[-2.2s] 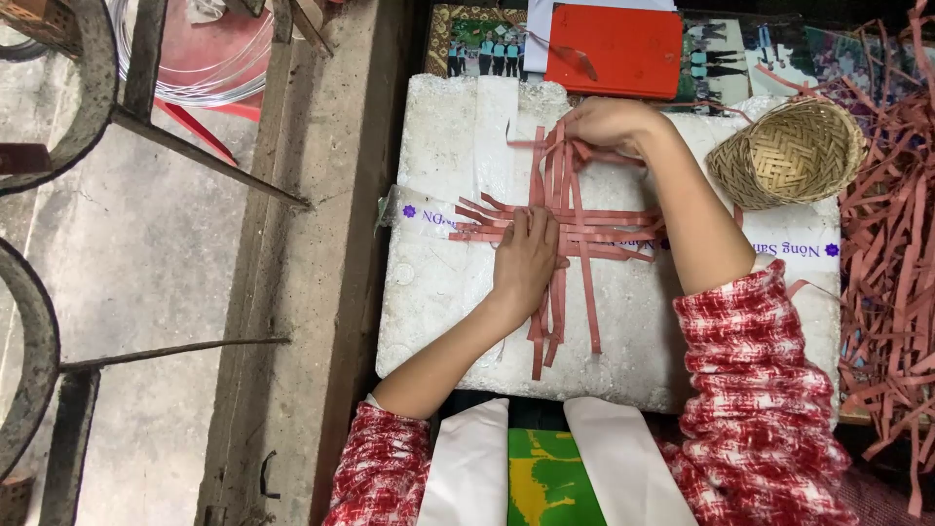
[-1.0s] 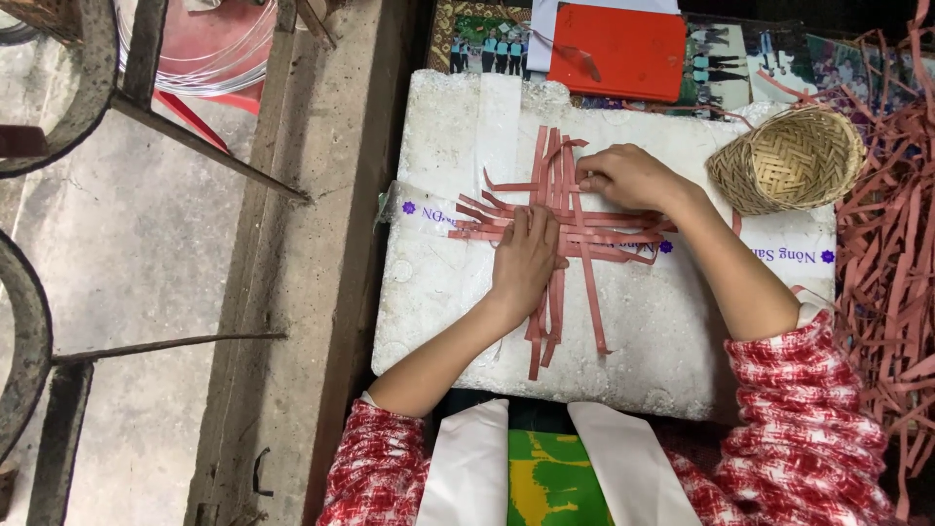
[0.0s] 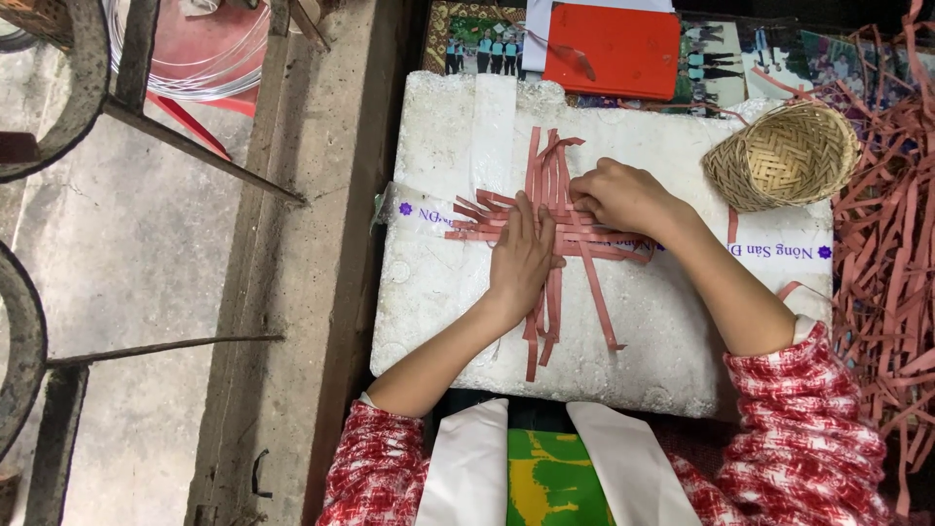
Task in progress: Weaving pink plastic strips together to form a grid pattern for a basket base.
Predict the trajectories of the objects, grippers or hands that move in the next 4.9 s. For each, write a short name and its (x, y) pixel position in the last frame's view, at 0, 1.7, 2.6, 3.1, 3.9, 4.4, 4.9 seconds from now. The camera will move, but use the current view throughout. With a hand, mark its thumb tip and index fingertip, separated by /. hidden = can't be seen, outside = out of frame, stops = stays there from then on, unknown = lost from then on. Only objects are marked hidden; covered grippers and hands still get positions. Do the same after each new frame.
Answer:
pink plastic strip: hidden hidden hidden (853, 242) (595, 191) (608, 201) (574, 189)

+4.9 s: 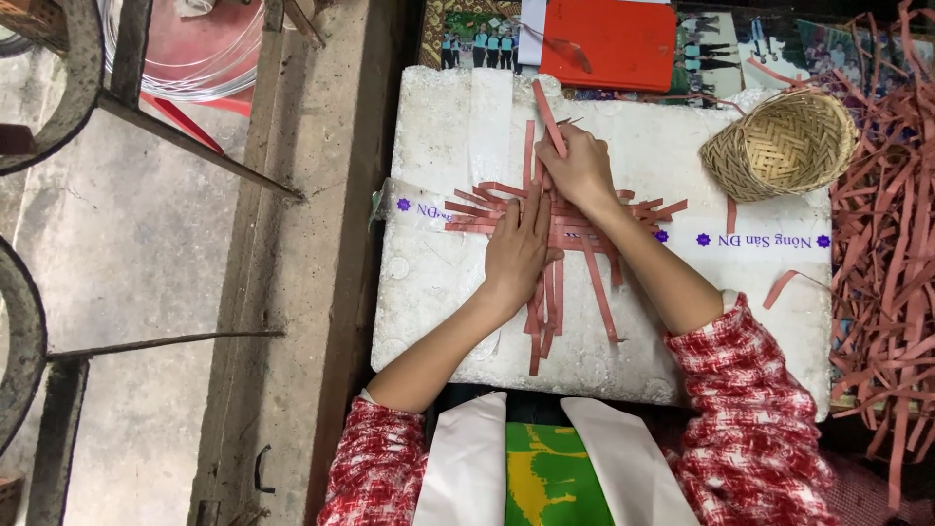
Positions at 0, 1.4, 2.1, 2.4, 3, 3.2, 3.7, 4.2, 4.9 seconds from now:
pink plastic strip: (579, 178) (566, 173) (565, 172) (594, 136) (588, 102) (581, 93) (571, 93) (565, 92) (564, 105)
right hand: (539, 151)/(538, 158) (535, 168)/(543, 156) (540, 158)/(551, 170) (555, 114)/(553, 123) (565, 82)/(563, 109) (565, 84)/(556, 97) (555, 87)/(547, 97) (542, 82)/(535, 99) (552, 105)/(542, 119)

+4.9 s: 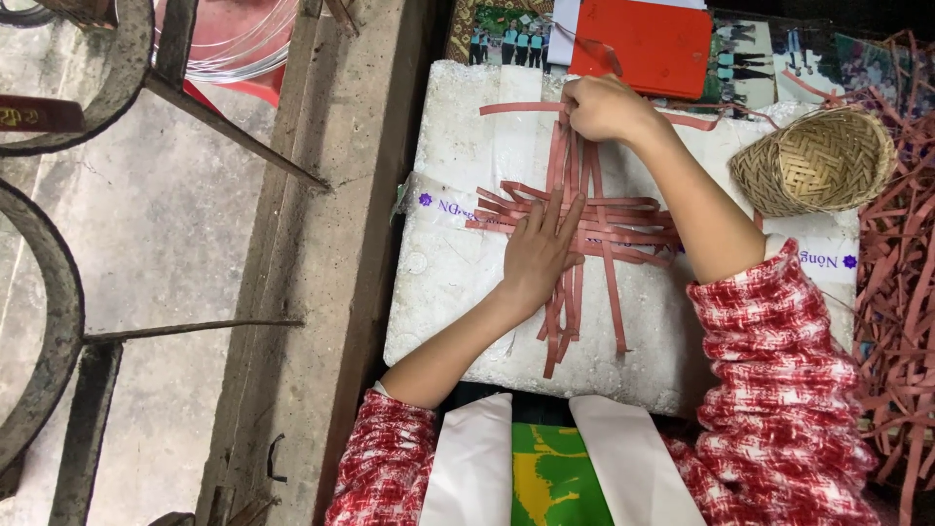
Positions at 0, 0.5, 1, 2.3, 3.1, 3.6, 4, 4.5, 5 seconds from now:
pink plastic strip: (598, 111) (602, 116) (601, 170) (603, 150) (625, 160) (637, 185) (598, 191) (584, 192) (581, 194)
right hand: (585, 110)/(574, 124) (579, 110)/(574, 125) (583, 171)/(569, 168) (592, 148)/(561, 150) (597, 159)/(586, 154) (605, 192)/(596, 141) (650, 179)/(653, 185) (630, 202)/(612, 176) (619, 208)/(594, 182)

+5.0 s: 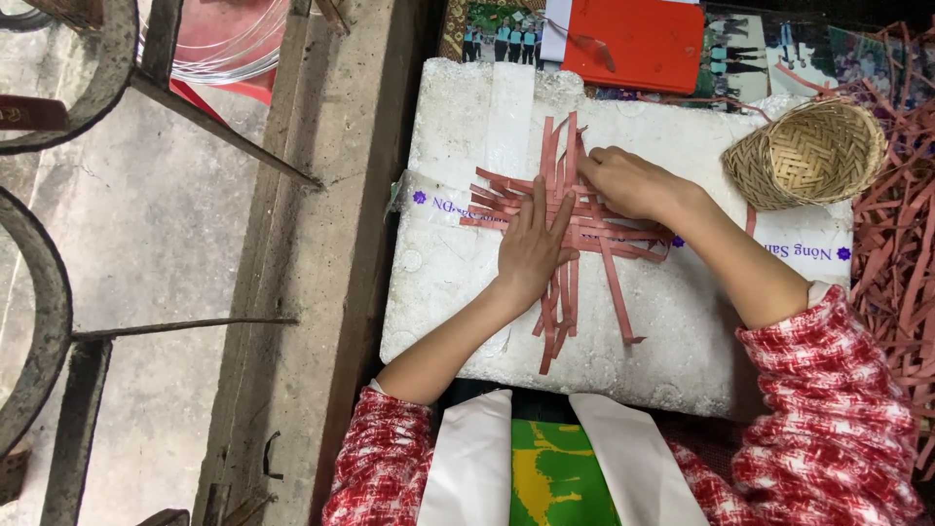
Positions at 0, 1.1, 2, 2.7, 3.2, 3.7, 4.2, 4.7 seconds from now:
left hand: (576, 256)/(569, 195) (579, 255)/(550, 193) (576, 256)/(595, 203) (578, 255)/(588, 208) (580, 254)/(588, 208) (570, 242)/(591, 206) (560, 236)/(588, 206) (568, 262)/(574, 256)
right hand: (611, 200)/(585, 175) (619, 238)/(625, 234) (581, 264)/(595, 268) (578, 263)/(596, 261) (575, 287)/(575, 278) (583, 284)/(584, 279) (564, 302)/(582, 312) (566, 300)/(573, 304)

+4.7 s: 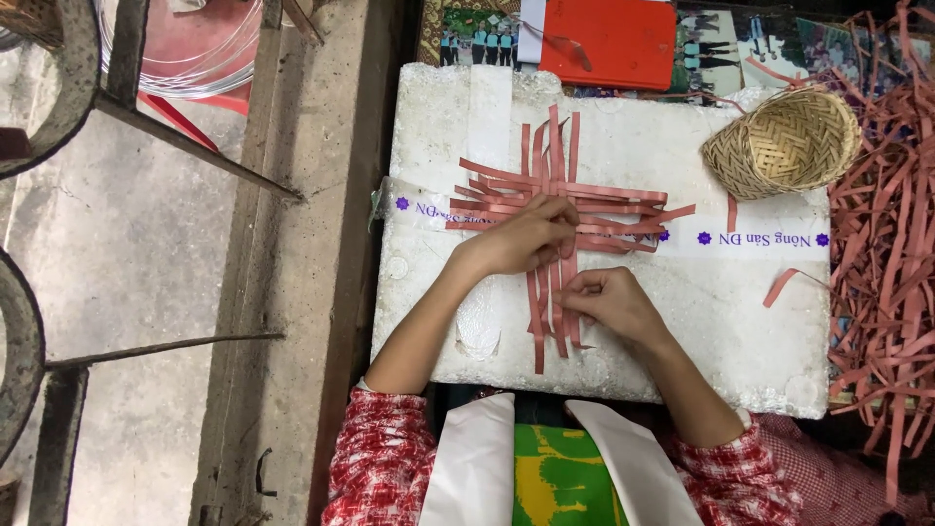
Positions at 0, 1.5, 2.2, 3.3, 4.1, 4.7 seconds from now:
woven grid of pink strips: (551, 212) (589, 203) (617, 202) (521, 269) (526, 259) (529, 258)
left hand: (554, 261)/(560, 255) (611, 240)/(603, 238) (623, 209)/(680, 164) (507, 213)/(496, 206) (523, 220)/(516, 210) (522, 221)/(517, 208)
right hand: (554, 299)/(561, 303) (673, 288)/(661, 292) (575, 267)/(584, 243) (546, 249)/(532, 246) (558, 243)/(558, 234) (566, 234)/(559, 231)

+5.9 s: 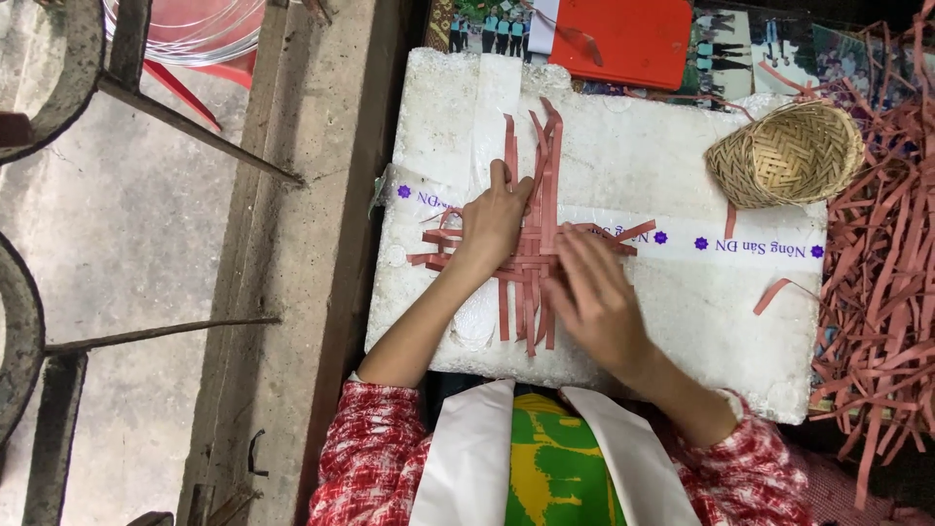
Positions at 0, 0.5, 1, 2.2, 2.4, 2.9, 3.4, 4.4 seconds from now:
left hand: (524, 212)/(523, 199) (521, 214)/(522, 199) (489, 245)/(478, 213) (541, 260)/(530, 215) (540, 257)/(531, 214) stops
right hand: (551, 273)/(563, 240) (526, 287)/(555, 239) (527, 285)/(551, 239) (536, 280)/(552, 242) (563, 283)/(563, 245) (596, 290)/(593, 276) (599, 292)/(595, 294) (519, 267)/(528, 216)

